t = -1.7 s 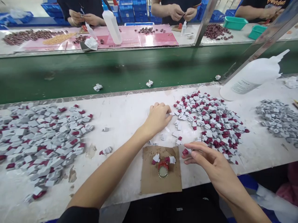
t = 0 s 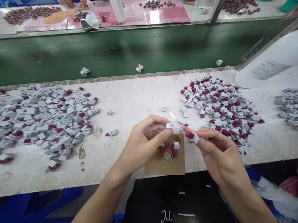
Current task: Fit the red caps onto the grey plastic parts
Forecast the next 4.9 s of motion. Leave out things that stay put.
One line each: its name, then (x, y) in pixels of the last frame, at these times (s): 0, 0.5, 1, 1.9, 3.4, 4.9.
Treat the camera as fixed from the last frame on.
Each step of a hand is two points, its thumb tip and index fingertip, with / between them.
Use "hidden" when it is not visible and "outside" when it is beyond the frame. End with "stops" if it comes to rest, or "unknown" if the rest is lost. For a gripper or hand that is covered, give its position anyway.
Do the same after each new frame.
grey part with red cap: (192, 137) (191, 130) (195, 122) (171, 64) (121, 54) (121, 54)
grey part with red cap: (219, 63) (219, 63) (219, 63) (199, 62) (172, 159) (197, 129)
small grey plastic piece: (169, 126) (181, 130) (183, 129) hidden hidden hidden
small grey plastic piece: hidden hidden hidden hidden (148, 127) (185, 125)
left hand: (173, 130)/(172, 126) (184, 135)/(186, 129) (187, 133)/(191, 130) (172, 65)/(171, 68) (146, 130)/(150, 128) (190, 128)/(188, 125)
right hand: (197, 138)/(197, 136) (198, 133)/(199, 131) (192, 132)/(192, 130) (194, 62)/(195, 62) (181, 162)/(175, 164) (201, 130)/(200, 128)

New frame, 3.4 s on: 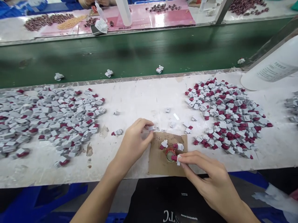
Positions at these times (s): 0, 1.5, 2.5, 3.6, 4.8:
grey part with red cap: (176, 159) (202, 130) (197, 126) (173, 60) (159, 66)
grey part with red cap: (241, 61) (241, 61) (241, 61) (193, 64) (197, 146)
small grey plastic piece: (152, 128) (189, 126) (187, 126) hidden hidden
left hand: (150, 130)/(154, 128) (194, 130)/(192, 127) (193, 129)/(194, 128) (174, 65)/(176, 63) (185, 104)/(189, 103)
right hand: (184, 163)/(178, 164) (205, 132)/(204, 129) (195, 129)/(192, 127) (190, 68)/(191, 65) (194, 148)/(188, 145)

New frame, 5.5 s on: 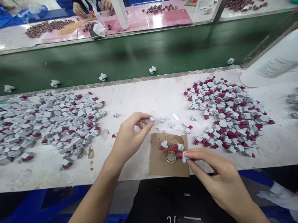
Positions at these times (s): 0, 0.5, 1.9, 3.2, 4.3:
grey part with red cap: (183, 157) (173, 159) (193, 123) (121, 68) (121, 68)
grey part with red cap: (231, 61) (231, 61) (231, 61) (209, 77) (187, 135)
small grey plastic piece: (152, 119) (153, 125) (184, 122) hidden hidden
left hand: (152, 121)/(152, 119) (152, 127)/(153, 124) (186, 123)/(188, 122) (189, 101)/(188, 97) (173, 129)/(172, 126)
right hand: (189, 159)/(183, 158) (182, 163)/(173, 163) (194, 121)/(189, 119) (202, 79)/(202, 74) (190, 140)/(191, 131)

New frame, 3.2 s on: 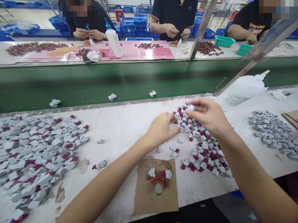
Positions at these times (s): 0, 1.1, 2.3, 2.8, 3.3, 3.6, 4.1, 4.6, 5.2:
grey part with red cap: (190, 108) (173, 171) (164, 199) (163, 195) (176, 170) (173, 170) (165, 101) (159, 92) (136, 103)
grey part with red cap: hidden hidden (198, 97) (198, 97) (198, 97) (198, 97) (198, 97) (189, 88) (180, 137)
small grey plastic piece: hidden (156, 159) (146, 159) (153, 160) (169, 160) (170, 164) hidden hidden hidden
left hand: (177, 126)/(175, 122) (161, 160)/(160, 156) (152, 162)/(148, 158) (159, 163)/(157, 158) (174, 164)/(173, 161) (176, 167)/(177, 164) (165, 104)/(165, 103) (157, 95)/(155, 91) (179, 132)/(179, 129)
right hand: (185, 110)/(185, 105) (177, 171)/(178, 162) (174, 200)/(165, 205) (174, 193)/(167, 197) (182, 164)/(182, 160) (177, 167)/(175, 165) (195, 103)/(192, 99) (185, 90)/(185, 88) (179, 136)/(180, 129)

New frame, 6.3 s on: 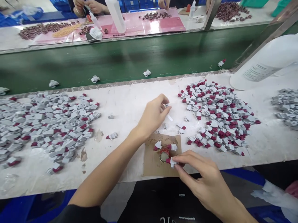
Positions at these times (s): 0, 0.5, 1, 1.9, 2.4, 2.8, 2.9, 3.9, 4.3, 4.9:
grey part with red cap: (171, 162) (161, 160) (160, 161) (164, 153) (170, 135) (173, 133) (173, 132) (161, 67) (112, 79) (112, 79)
grey part with red cap: (222, 63) (222, 63) (222, 63) (222, 63) (222, 63) (222, 63) (222, 63) (183, 62) (192, 85) (204, 133)
small grey plastic piece: (167, 106) (142, 121) (144, 126) (151, 130) (177, 128) (179, 128) (179, 128) hidden hidden hidden
left hand: (169, 107)/(169, 105) (144, 124)/(146, 120) (143, 129)/(146, 124) (155, 134)/(153, 131) (182, 132)/(181, 127) (184, 132)/(183, 128) (184, 132)/(184, 129) (160, 72)/(160, 71) (176, 93)/(179, 90) (185, 103)/(187, 102)
right hand: (180, 164)/(171, 164) (175, 162)/(170, 161) (174, 162)/(168, 164) (176, 153)/(174, 155) (193, 128)/(194, 128) (193, 130)/(193, 127) (192, 130)/(192, 128) (178, 65)/(180, 63) (183, 87)/(190, 88) (205, 134)/(199, 129)

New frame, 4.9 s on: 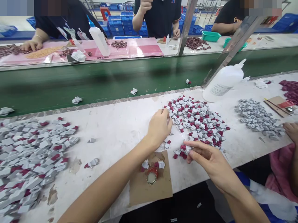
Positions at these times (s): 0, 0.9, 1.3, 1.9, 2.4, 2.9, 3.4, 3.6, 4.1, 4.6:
grey part with red cap: (186, 148) (180, 152) (165, 164) (143, 188) (141, 191) (155, 156) (157, 152) (156, 147) (142, 96) (139, 89)
grey part with red cap: (188, 82) (188, 82) (188, 82) (188, 82) (188, 82) (188, 82) (188, 82) (188, 82) (152, 86) (159, 89)
small grey plastic piece: hidden hidden (140, 131) (130, 147) (137, 147) (160, 145) (161, 146) (160, 143) hidden hidden
left hand: (168, 119)/(170, 118) (164, 118)/(166, 117) (140, 133)/(142, 130) (130, 150)/(132, 147) (138, 151)/(139, 147) (163, 150)/(163, 145) (166, 149)/(166, 146) (164, 147)/(164, 145) (143, 99)/(142, 99) (142, 94)/(141, 88)
right hand: (186, 149)/(182, 143) (181, 152)/(178, 148) (174, 162)/(174, 159) (161, 182)/(157, 188) (158, 186)/(151, 193) (171, 148)/(172, 145) (169, 148)/(169, 144) (165, 145)/(164, 143) (154, 89)/(152, 85) (156, 91)/(156, 86)

